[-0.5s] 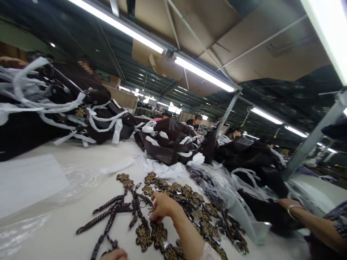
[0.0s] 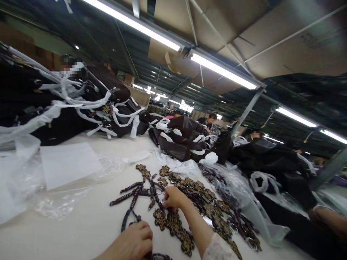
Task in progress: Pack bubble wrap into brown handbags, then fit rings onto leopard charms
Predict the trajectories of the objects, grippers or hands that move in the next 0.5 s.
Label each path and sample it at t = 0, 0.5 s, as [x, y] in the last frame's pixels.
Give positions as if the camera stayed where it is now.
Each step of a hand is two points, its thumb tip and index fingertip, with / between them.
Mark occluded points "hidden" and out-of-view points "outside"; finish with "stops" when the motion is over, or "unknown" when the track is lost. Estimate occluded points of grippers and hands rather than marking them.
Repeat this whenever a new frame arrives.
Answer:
silver clasp ring: [164, 200] [171, 195]
left hand: [150, 259]/[146, 259] [159, 237]/[154, 239]
right hand: [162, 202]/[163, 200] [169, 188]/[169, 193]

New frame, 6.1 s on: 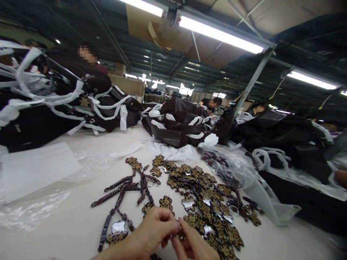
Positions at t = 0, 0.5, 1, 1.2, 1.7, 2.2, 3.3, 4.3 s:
silver clasp ring: [178, 227] [175, 223] [178, 205] [179, 195] [173, 199] [174, 201] [173, 207] [173, 225]
brown braided cord with leopard charm: [153, 179] [153, 179] [158, 179] [162, 178] [164, 201] [164, 206] [166, 213] [163, 220]
left hand: [179, 228]/[173, 232] [170, 221]/[170, 228] [157, 180]/[158, 182] [162, 183]/[164, 183] [163, 204]/[163, 208] [162, 209]/[159, 214] [163, 214]/[162, 220] [165, 226]/[172, 229]

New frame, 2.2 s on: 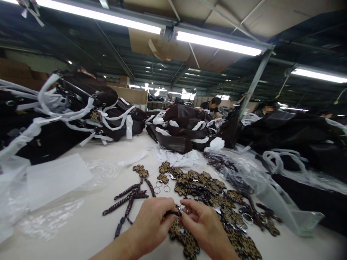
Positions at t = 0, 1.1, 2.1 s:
silver clasp ring: [182, 209] [181, 214] [182, 232]
brown braided cord with leopard charm: [172, 213] [175, 220] [172, 227]
left hand: [171, 217]/[168, 221] [171, 221]/[171, 227] [175, 234]/[182, 237]
right hand: [182, 214]/[176, 207] [179, 219]/[172, 217] [178, 226]/[175, 248]

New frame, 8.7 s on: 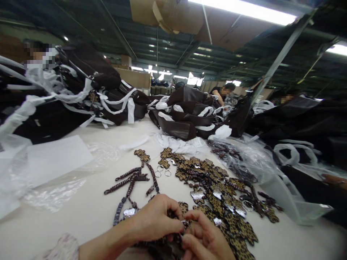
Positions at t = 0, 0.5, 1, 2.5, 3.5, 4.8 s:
silver clasp ring: [184, 226] [187, 233] [190, 240] [187, 242] [288, 184] hidden
brown braided cord with leopard charm: [175, 230] [177, 234] [178, 234] [176, 239] [253, 198] hidden
thin metal split ring: [168, 173] [168, 173] [168, 173] [168, 173] [168, 173] [163, 183]
left hand: [181, 231]/[183, 231] [178, 225]/[191, 222] [178, 223]/[185, 216] [179, 232]/[186, 229] [172, 209]/[181, 207] [150, 188]/[156, 192]

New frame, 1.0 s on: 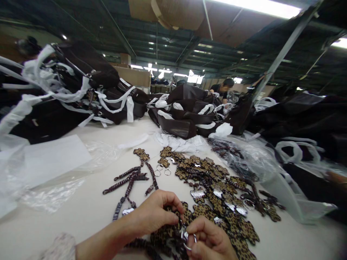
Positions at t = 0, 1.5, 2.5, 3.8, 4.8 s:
silver clasp ring: [189, 240] [187, 243] [292, 183] hidden hidden
brown braided cord with leopard charm: [177, 235] [175, 241] [255, 198] hidden hidden
thin metal split ring: [168, 172] [168, 172] [168, 172] [162, 182] [154, 202]
left hand: [177, 224]/[185, 216] [178, 233]/[185, 230] [171, 209]/[180, 207] [148, 188]/[155, 192] [160, 196]/[160, 199]
right hand: [190, 249]/[188, 238] [187, 258]/[188, 245] [287, 186]/[293, 177] [166, 178]/[167, 177] [165, 194]/[168, 194]

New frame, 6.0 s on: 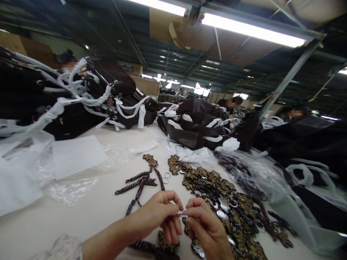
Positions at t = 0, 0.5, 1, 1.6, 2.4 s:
thin metal split ring: [181, 214] [185, 214] [186, 217] [181, 224] [188, 217]
left hand: [184, 211]/[183, 211] [186, 210]/[181, 214] [189, 214]/[182, 220] [183, 223]/[178, 225] [190, 212]/[183, 222]
right hand: [186, 217]/[182, 220] [185, 222]/[186, 212] [183, 224]/[184, 217] [186, 223]/[181, 216] unknown

